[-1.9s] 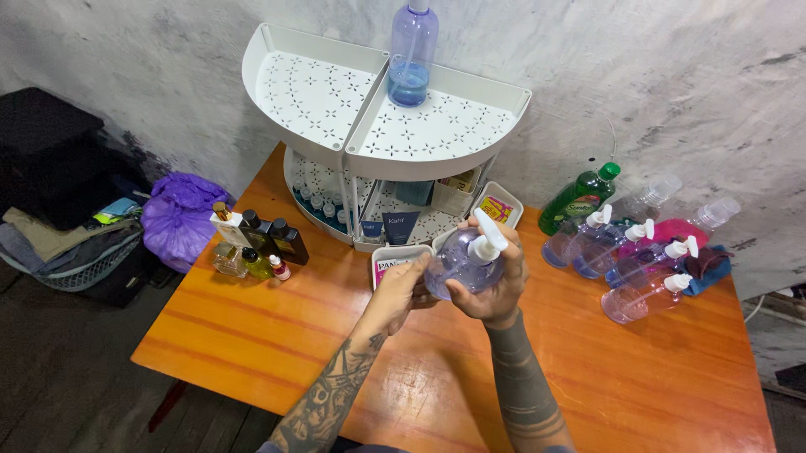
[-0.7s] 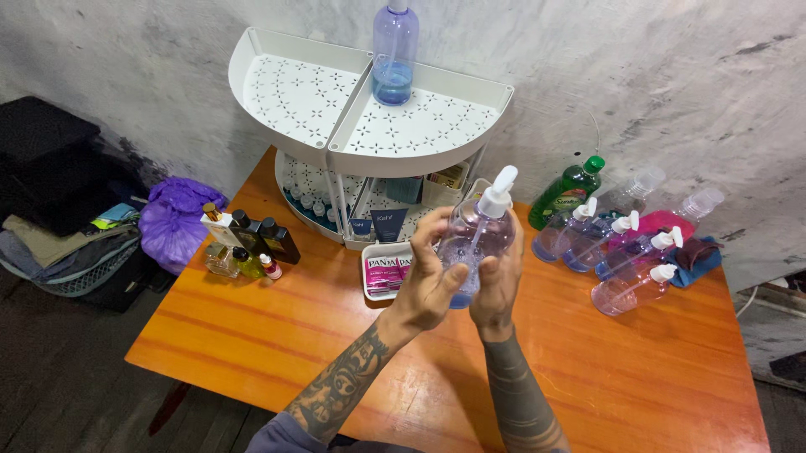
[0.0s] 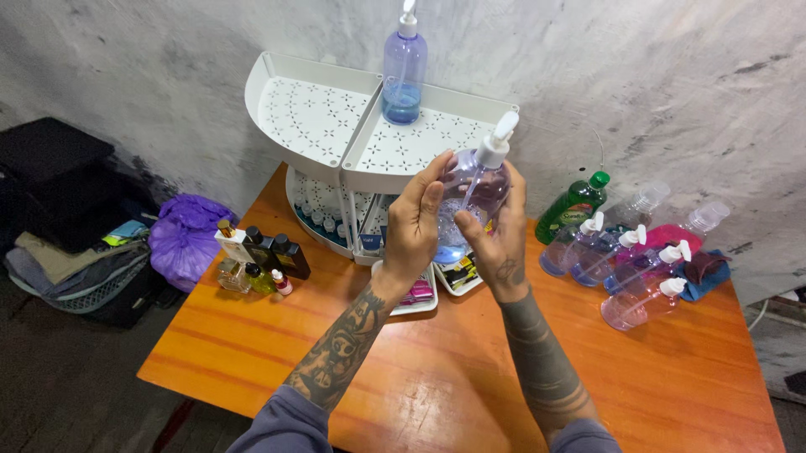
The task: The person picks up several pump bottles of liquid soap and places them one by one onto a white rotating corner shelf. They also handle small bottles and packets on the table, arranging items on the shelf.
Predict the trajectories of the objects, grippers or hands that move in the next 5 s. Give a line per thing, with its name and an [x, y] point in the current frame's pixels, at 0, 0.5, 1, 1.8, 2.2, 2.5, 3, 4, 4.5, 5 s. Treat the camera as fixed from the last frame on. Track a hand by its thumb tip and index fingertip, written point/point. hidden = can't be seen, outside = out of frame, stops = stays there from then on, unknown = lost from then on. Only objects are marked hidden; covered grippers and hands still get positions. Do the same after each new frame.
blue-violet pump bottle: [470, 201] [444, 63] [435, 59] [436, 81] [438, 78] [439, 107] stops
pink pump bottle: [637, 305] [637, 305] [637, 305] [637, 305] [637, 305] [637, 305] [637, 305] [603, 316] [466, 294] [450, 364]
left hand: [438, 182]/[446, 152] [395, 51]/[394, 16] [405, 74]/[378, 23] [400, 74]/[388, 33] [402, 80]/[385, 23] [422, 85]/[400, 27] [538, 245]/[540, 214] [584, 326]/[582, 293] [441, 303]/[444, 262] [422, 367]/[422, 319]
right hand: [457, 212]/[497, 154] [438, 66]/outside [429, 61]/[453, 12] [434, 82]/[452, 36] [438, 79]/[467, 26] [467, 82]/[496, 32] [540, 256]/[556, 232] [584, 320]/[618, 303] [459, 361]/[500, 310] [444, 376]/[484, 307]

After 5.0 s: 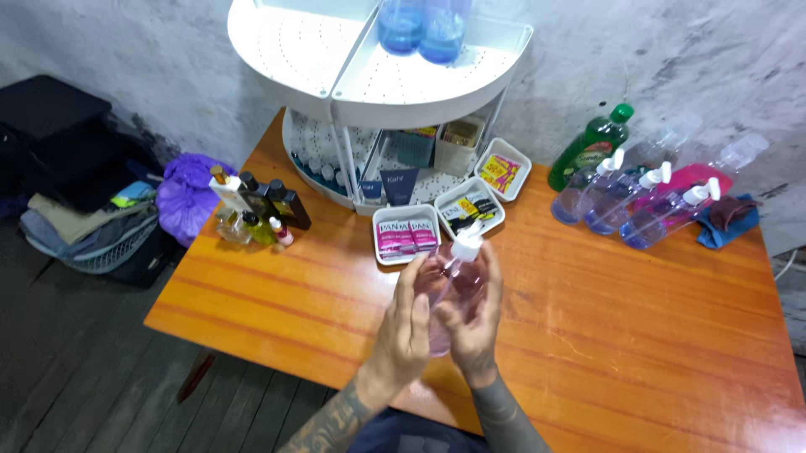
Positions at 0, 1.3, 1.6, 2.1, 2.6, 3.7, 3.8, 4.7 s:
pink pump bottle: [450, 292] [434, 270] [439, 261] [425, 273] [436, 275] [410, 282] [415, 276] [451, 265]
left hand: [421, 295]/[421, 253] [395, 261]/[422, 215] [399, 245]/[410, 212] [386, 271]/[395, 229] [423, 264]/[426, 242] [358, 231]/[407, 215] [365, 230]/[399, 207] [415, 248]/[440, 236]
right hand: [443, 303]/[484, 238] [435, 304]/[467, 222] [419, 291]/[471, 220] [406, 329]/[442, 239] [411, 304]/[454, 251] [415, 334]/[418, 265] [413, 323]/[431, 255] [421, 288]/[485, 237]

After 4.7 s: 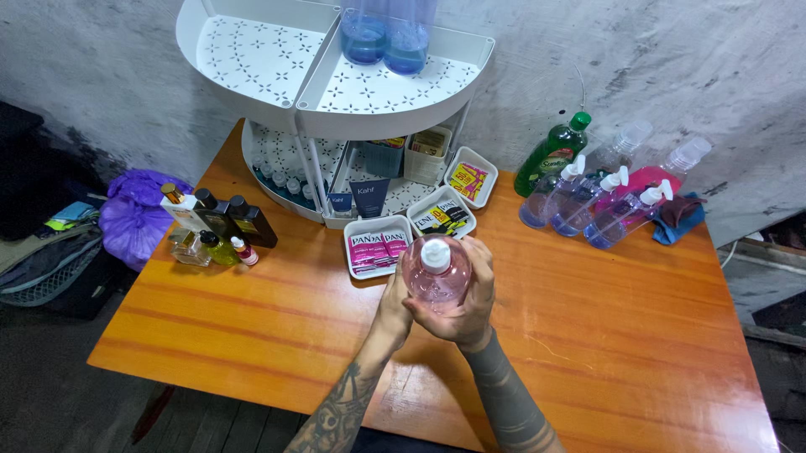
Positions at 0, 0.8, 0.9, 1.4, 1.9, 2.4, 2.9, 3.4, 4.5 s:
pink pump bottle: [437, 274] [443, 256] [435, 251] [436, 273] [443, 285] [472, 254] [457, 234] [456, 239] [438, 275]
left hand: [398, 259]/[422, 246] [429, 288]/[417, 240] [405, 277]/[415, 237] [388, 271]/[424, 257] [400, 262]/[437, 255] [422, 285]/[424, 271] [437, 270]/[420, 227] [399, 249]/[431, 244] [434, 286]/[438, 238]
right hand: [407, 300]/[470, 245] [478, 267]/[499, 210] [449, 275]/[486, 218] [451, 296]/[474, 221] [482, 307]/[476, 232] [508, 267]/[511, 208] [514, 221]/[502, 183] [447, 278]/[477, 195] [468, 258]/[446, 219]

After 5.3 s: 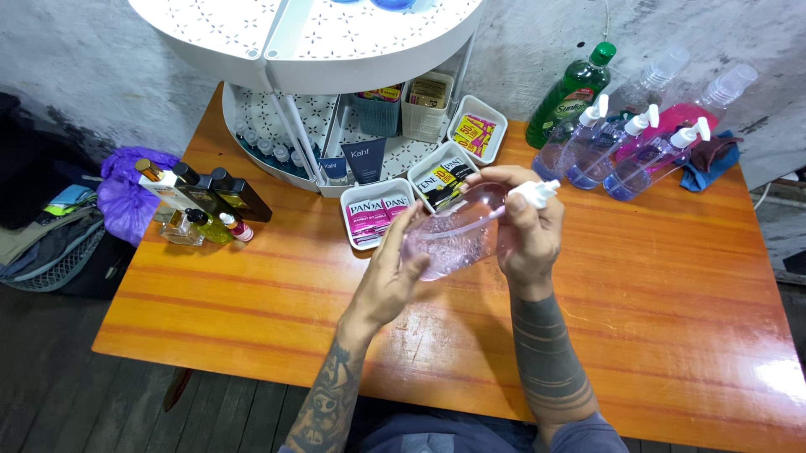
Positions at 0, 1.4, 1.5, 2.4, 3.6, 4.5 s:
pink pump bottle: [461, 232] [423, 212] [406, 226] [427, 166] outside outside
left hand: [428, 256]/[416, 203] [383, 233]/[394, 190] [397, 235]/[394, 185] [386, 145]/[412, 93] outside [436, 19]/[437, 4]
right hand: [514, 198]/[488, 172] [394, 256]/[455, 189] [388, 270]/[446, 201] [455, 147]/[445, 107] outside outside

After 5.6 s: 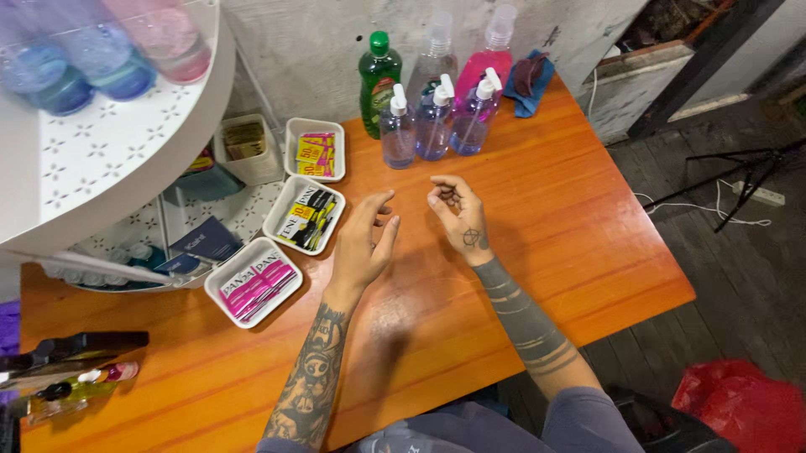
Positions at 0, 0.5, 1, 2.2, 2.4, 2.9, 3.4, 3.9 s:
blue-violet pump bottle: [474, 121] [474, 121] [481, 150] [233, 316] [233, 295] [250, 330] [143, 304] [141, 340]
left hand: [394, 220]/[389, 192] [450, 227]/[452, 214] [443, 230]/[441, 214] [230, 322]/[235, 273] [207, 291]/[239, 250] [239, 353]/[248, 269] [140, 347]/[128, 276] [86, 327]/[96, 258]
right hand: [430, 196]/[433, 177] [474, 150]/[507, 113] [468, 171]/[489, 136] [227, 261]/[205, 249] [211, 298]/[195, 266] [228, 276]/[202, 258] [163, 337]/[188, 224] [185, 355]/[184, 267]

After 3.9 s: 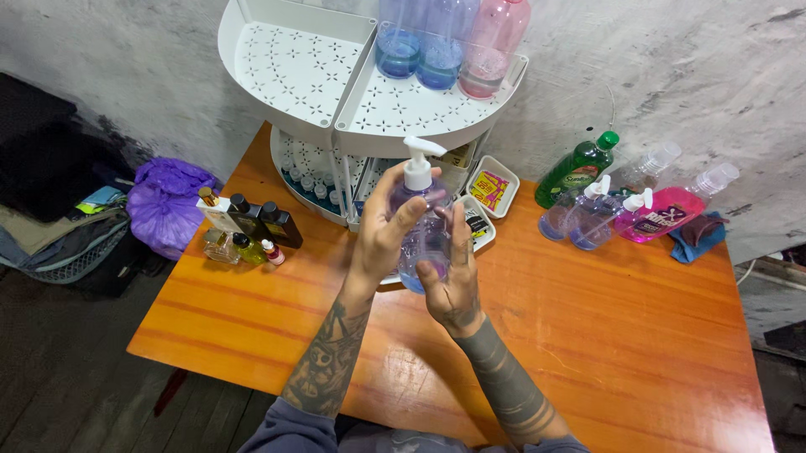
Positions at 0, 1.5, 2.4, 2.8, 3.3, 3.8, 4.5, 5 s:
blue-violet pump bottle: [421, 230] [435, 221] [386, 27] [379, 42] [374, 46] [378, 44] [381, 39] [385, 43]
left hand: [418, 202]/[422, 167] [404, 198]/[425, 172] [396, 61]/outside [384, 59]/outside [380, 62]/outside [369, 72]/outside [359, 70]/[346, 3] [362, 53]/outside
right hand: [418, 259]/[461, 203] [444, 232]/[465, 160] outside [374, 18]/outside [373, 57]/outside [380, 71]/[411, 25] [377, 81]/[407, 35] [412, 92]/[445, 36]

